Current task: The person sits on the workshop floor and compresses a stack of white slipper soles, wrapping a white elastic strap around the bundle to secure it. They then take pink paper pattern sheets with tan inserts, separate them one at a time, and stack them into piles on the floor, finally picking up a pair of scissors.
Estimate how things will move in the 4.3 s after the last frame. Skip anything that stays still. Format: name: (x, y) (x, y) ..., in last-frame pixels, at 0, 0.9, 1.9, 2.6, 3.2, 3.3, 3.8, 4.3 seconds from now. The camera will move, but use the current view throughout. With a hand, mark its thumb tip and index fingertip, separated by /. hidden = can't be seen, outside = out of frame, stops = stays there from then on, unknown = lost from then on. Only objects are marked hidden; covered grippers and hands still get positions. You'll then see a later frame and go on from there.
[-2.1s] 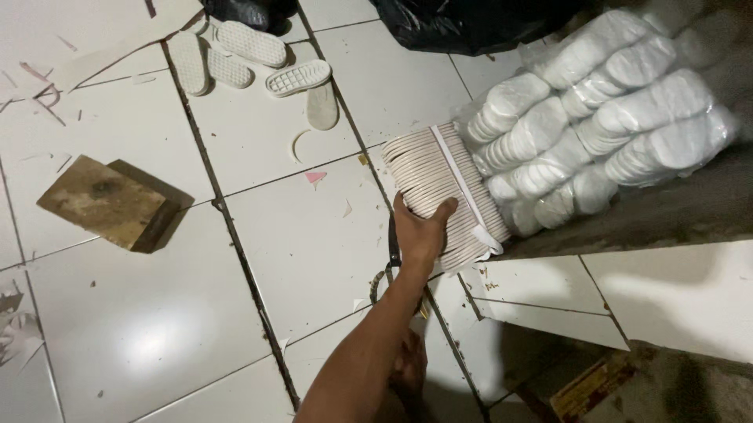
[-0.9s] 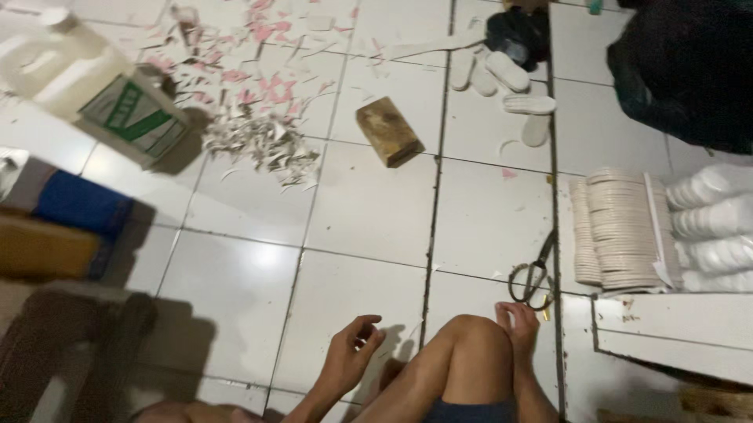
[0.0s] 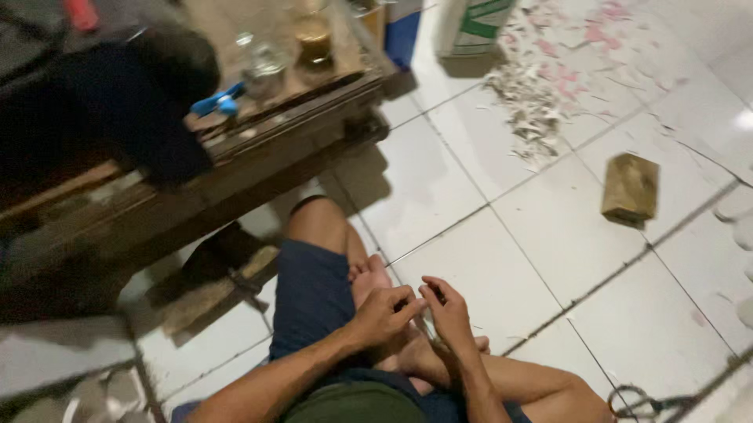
stack of pink pattern sheets with tan backs: hidden outside outside (164, 418) (436, 299) (458, 293) (474, 276) (483, 276)
left hand: (420, 304)/(409, 312) outside outside outside (371, 238)/(383, 234) (395, 226)/(404, 229) (420, 242)/(412, 231) (430, 242)/(437, 210)
right hand: (423, 288)/(422, 279) (238, 331)/(233, 331) (210, 411)/(210, 400) (424, 305)/(336, 282) (535, 299)/(520, 291) (554, 292)/(538, 287) (532, 299)/(557, 290) (447, 302)/(456, 293)

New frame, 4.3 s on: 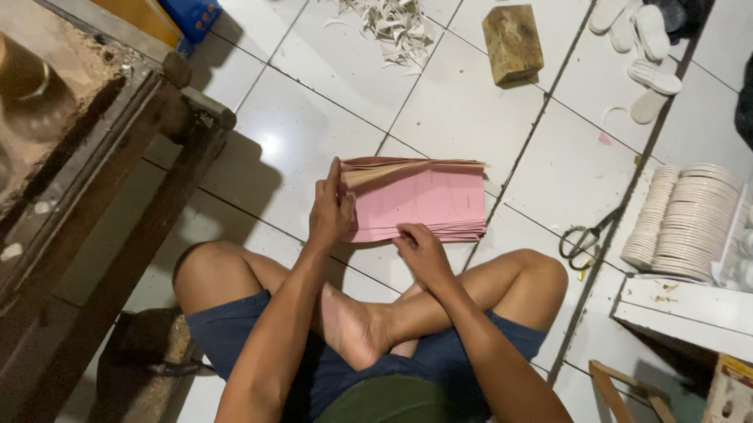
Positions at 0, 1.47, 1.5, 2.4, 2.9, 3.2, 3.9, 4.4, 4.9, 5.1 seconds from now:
left hand: (349, 195)/(338, 159) (345, 196)/(341, 189) (345, 195)/(343, 193) (351, 193)/(353, 213) (348, 177)/(340, 172) (360, 178)/(363, 186) (355, 181)/(362, 179) (344, 175)/(352, 170) (349, 179)/(349, 178) (342, 177)/(343, 177)
right hand: (395, 242)/(398, 228) (428, 237)/(438, 217) (438, 235)/(449, 215) (374, 185)/(384, 167) (360, 200)/(368, 187) (360, 203)/(371, 189) (364, 197)/(381, 184) (449, 189)/(458, 182) (361, 197)/(368, 190) (419, 189)/(424, 178)

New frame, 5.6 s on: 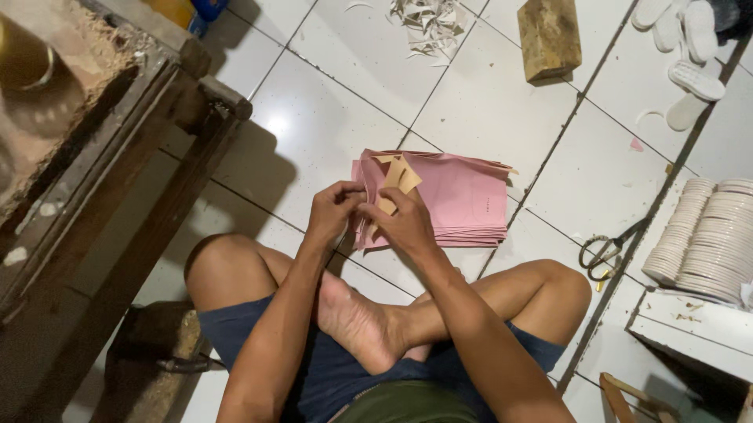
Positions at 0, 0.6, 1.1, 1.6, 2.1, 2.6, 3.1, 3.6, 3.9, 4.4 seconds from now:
stack of pink pattern sheets with tan backs: (435, 200) (434, 200) (432, 198) (431, 197) (440, 199) (395, 187) (404, 196) (420, 194) (424, 194) (429, 197)
thin bunch of pink pattern sheets: hidden hidden hidden hidden (409, 191) (457, 200) (480, 203) (537, 201) (588, 202) (649, 242)
left hand: (361, 193)/(364, 186) (371, 204)/(367, 190) (358, 193)/(361, 197) (354, 190)/(357, 197) (353, 203)/(350, 197) (397, 234)/(402, 219) (362, 200)/(361, 203) (366, 198)/(370, 194) (369, 202)/(372, 195) (389, 191)/(383, 160)
right hand: (369, 207)/(382, 195) (367, 191)/(374, 197) (368, 201)/(372, 194) (377, 198)/(379, 199) (414, 203)/(407, 198) (482, 215)/(476, 202) (501, 214)/(498, 199) (574, 206)/(565, 185) (646, 214)/(637, 184) (717, 280)/(708, 230)

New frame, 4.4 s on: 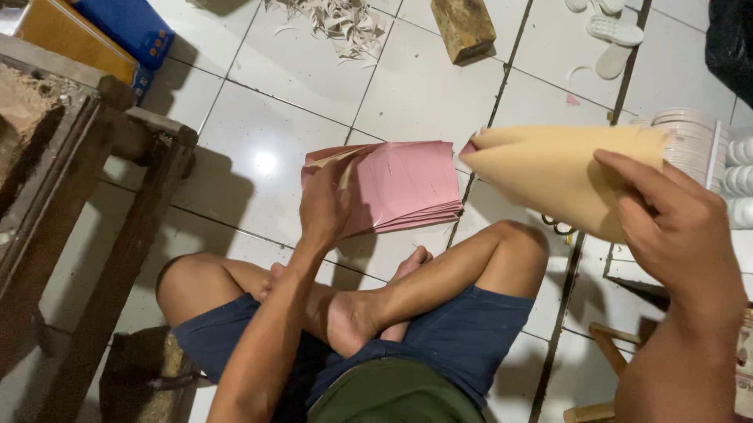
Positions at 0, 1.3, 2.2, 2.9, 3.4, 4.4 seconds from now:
stack of pink pattern sheets with tan backs: (386, 188) (332, 214) stops
thin bunch of pink pattern sheets: (565, 176) (571, 269) (308, 325) (300, 317) (316, 328) (385, 291)
left hand: (346, 189)/(335, 162) (319, 148)/(336, 137) (228, 331)/(234, 309) (212, 337)/(212, 325) (229, 374)/(234, 350) (271, 355)/(291, 325)
right hand: (630, 196)/(608, 152) (625, 333)/(629, 285) (402, 331)/(394, 321) (428, 284)/(408, 284) (407, 321)/(394, 304) (476, 250)/(464, 245)

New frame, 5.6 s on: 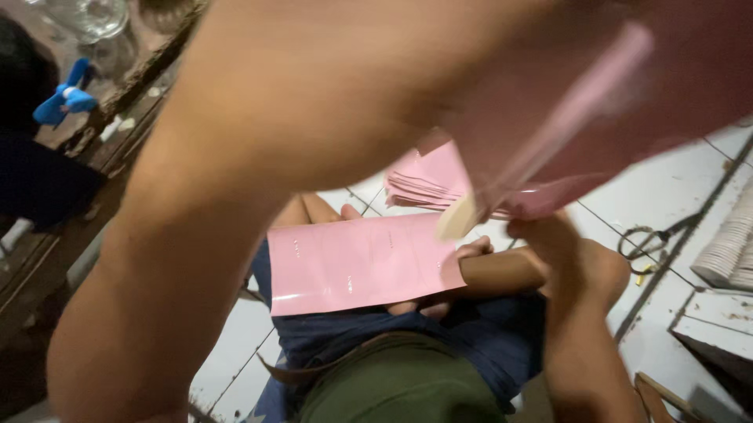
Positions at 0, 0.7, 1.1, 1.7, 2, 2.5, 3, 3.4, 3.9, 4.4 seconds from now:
thin bunch of pink pattern sheets: (576, 129) (367, 268) (363, 268) (361, 264) (363, 264) (366, 261) (369, 261) (375, 263) (390, 286) (368, 274)
left hand: (547, 107)/(564, 43) (282, 299)/(285, 288) (281, 293)/(276, 277) (331, 321)/(326, 302) (291, 293)/(283, 286) (306, 305)/(293, 281) (307, 314)/(305, 291) (327, 312)/(317, 299) (340, 345)/(349, 306) (266, 267)/(268, 243)
right hand: (505, 207)/(502, 195) (454, 238)/(450, 227) (451, 250)/(447, 236) (452, 252)/(465, 225) (451, 254)/(464, 228) (453, 250)/(464, 225) (452, 250)/(464, 224) (452, 251)/(463, 225) (434, 267)/(453, 215) (467, 284)/(460, 250)

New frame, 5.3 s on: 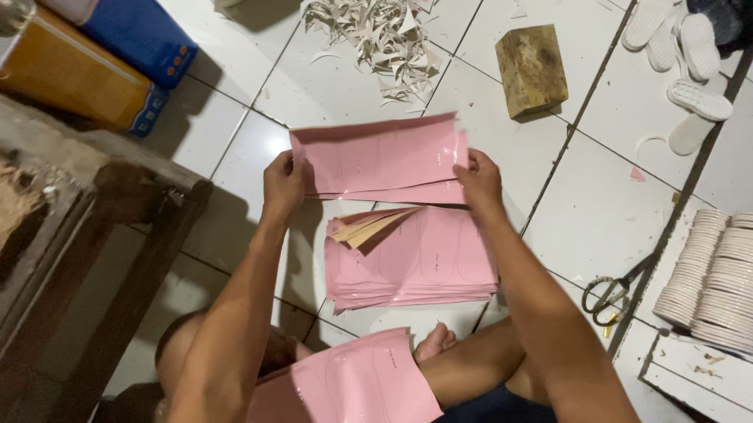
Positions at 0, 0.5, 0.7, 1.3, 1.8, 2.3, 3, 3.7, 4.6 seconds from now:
stack of pink pattern sheets with tan backs: (412, 256) (412, 256) (412, 256) (413, 252) (400, 284) (399, 284) (351, 347) stops
thin bunch of pink pattern sheets: (379, 157) (383, 147) (395, 156) (386, 162) stops
pink pattern sheet: hidden hidden hidden hidden hidden hidden (446, 258) (358, 355) (355, 363)
left hand: (304, 153)/(307, 155) (299, 153)/(298, 144) (307, 155)/(307, 148) (351, 247)/(339, 244) (326, 259)/(309, 251) (335, 250)/(314, 228) (426, 278)/(432, 249) outside/(228, 409) outside/(247, 402)
right hand: (456, 161)/(462, 145) (457, 152)/(458, 152) (466, 168)/(469, 167) (475, 239)/(490, 232) (466, 252)/(485, 235) (421, 274)/(429, 254) (462, 249)/(461, 230) (470, 283)/(458, 270) (425, 322)/(426, 300)

